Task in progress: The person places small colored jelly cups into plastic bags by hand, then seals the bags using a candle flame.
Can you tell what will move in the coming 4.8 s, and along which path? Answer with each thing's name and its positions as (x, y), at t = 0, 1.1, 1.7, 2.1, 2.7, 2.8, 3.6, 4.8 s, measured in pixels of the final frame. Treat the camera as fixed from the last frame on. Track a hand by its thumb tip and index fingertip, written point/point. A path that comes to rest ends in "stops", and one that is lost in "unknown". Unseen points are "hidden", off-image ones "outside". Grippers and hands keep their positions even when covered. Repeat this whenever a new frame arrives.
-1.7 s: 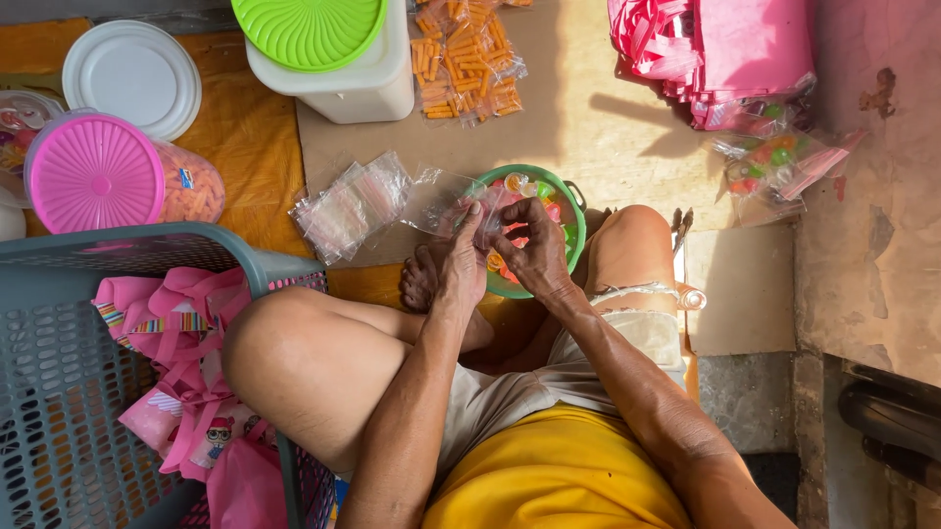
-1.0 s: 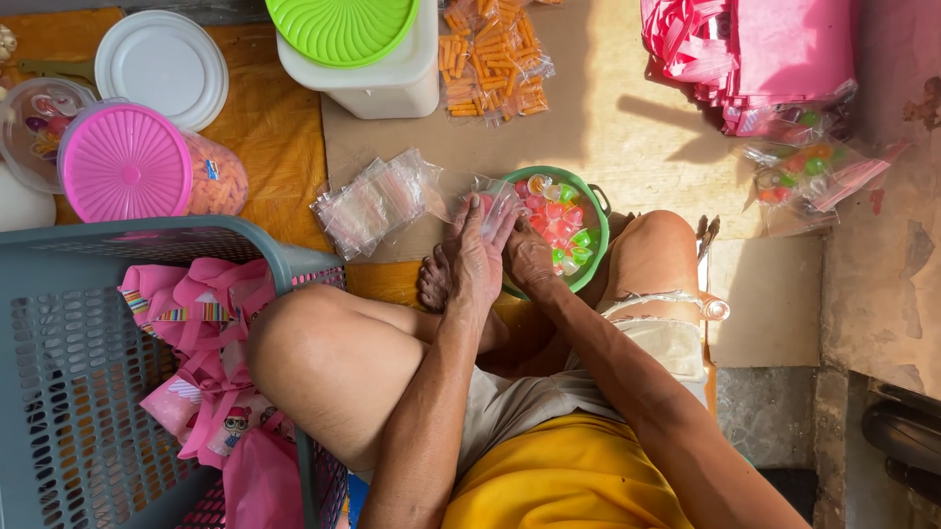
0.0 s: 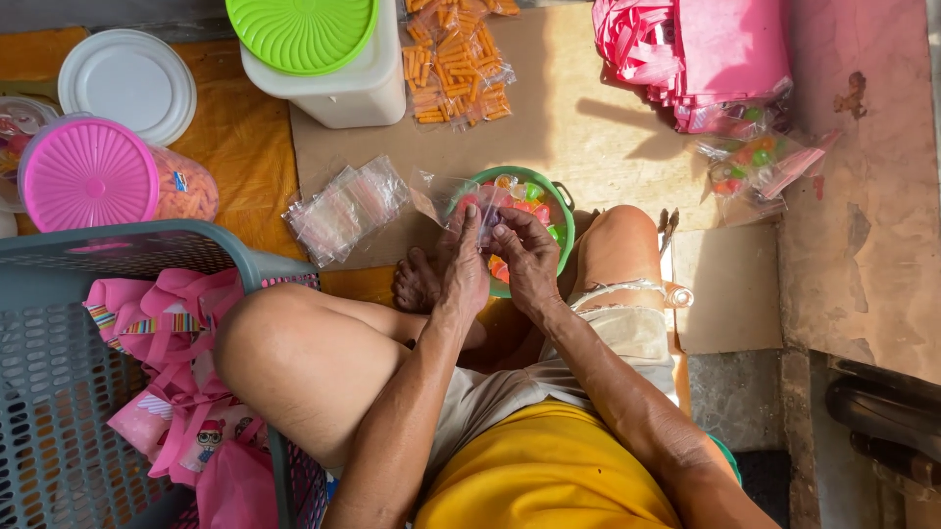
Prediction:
clear plastic bag: (456, 206) (455, 204) (454, 199) (451, 200) (547, 276) (551, 305) (547, 286) (547, 298)
red jelly cup: (470, 206) (456, 195) (461, 191) (461, 192) (538, 258) (537, 286) hidden hidden
purple jelly cup: hidden (470, 214) (473, 211) (476, 209) (554, 252) (551, 255) (537, 271) (545, 282)
left hand: (485, 203)/(481, 200) (477, 205)/(467, 195) (472, 205)/(466, 199) (455, 210)/(467, 202) (442, 212)/(533, 220) (545, 242)/(559, 248) (540, 245)/(539, 251) (551, 256)/(548, 262)
right hand: (495, 225)/(501, 207) (491, 233)/(482, 223) (483, 251)/(473, 250) (475, 235)/(486, 211) (569, 234)/(560, 238) (576, 260)/(566, 264) (586, 256)/(601, 248) (563, 262)/(587, 246)

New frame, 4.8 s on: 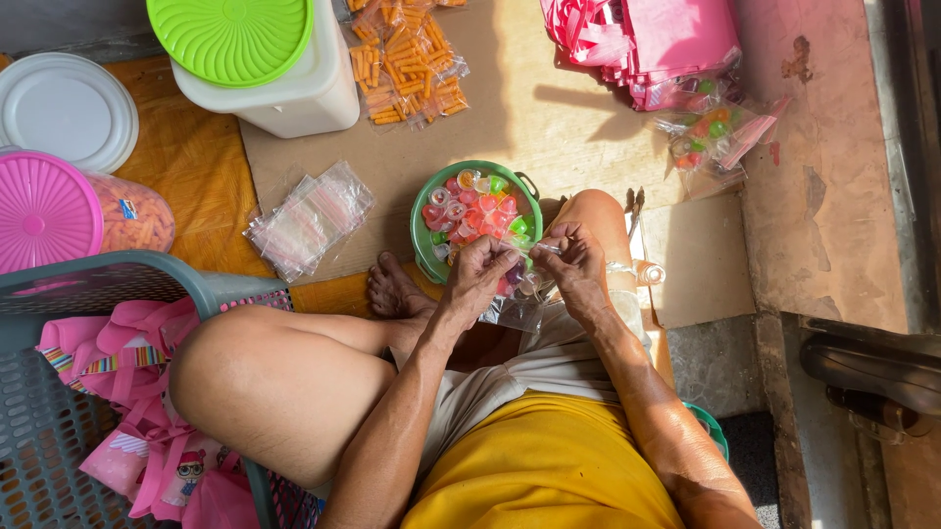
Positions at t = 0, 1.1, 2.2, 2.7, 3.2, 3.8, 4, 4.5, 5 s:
clear plastic bag: (520, 288) (534, 269) (703, 133) (650, 138) stops
clear plastic bag: hidden hidden hidden hidden hidden (273, 223) (261, 201) (395, 170) (425, 227)
left hand: (516, 247)/(514, 253) (506, 263)/(493, 233) (329, 259)/(293, 249) (327, 217)/(319, 218) (308, 208)/(314, 217) (279, 233)/(280, 237) (265, 196)/(253, 194) (387, 199)/(389, 174) (428, 237)/(432, 224)
right hand: (529, 252)/(552, 233) (542, 257)/(566, 242) (683, 220)/(694, 214) (635, 238)/(630, 234) (635, 235)/(633, 234) (635, 235)/(634, 234) (602, 205)/(606, 195) (384, 210)/(405, 193) (484, 245)/(488, 240)

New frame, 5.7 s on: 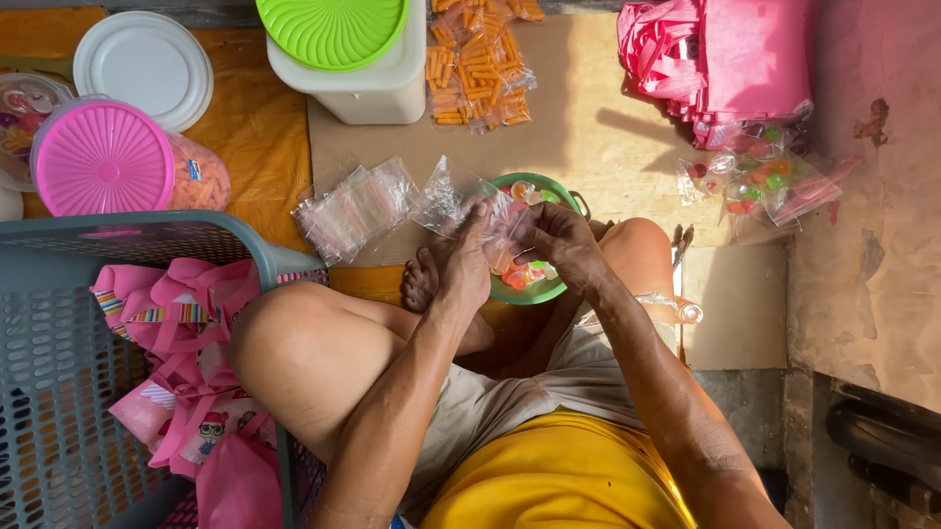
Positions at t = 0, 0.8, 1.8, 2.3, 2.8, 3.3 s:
green jelly cup: hidden hidden (545, 200) (549, 212) (503, 231) (502, 236)
left hand: (486, 204)/(480, 197) (496, 204)/(482, 204) (519, 215)/(498, 209) (509, 210)/(501, 208) (508, 207)/(497, 201) (502, 203)/(497, 205)
right hand: (515, 230)/(516, 224) (546, 246)/(550, 218) (528, 269)/(527, 264) (544, 224)/(555, 207) (509, 244)/(517, 229) (509, 242)/(510, 226)

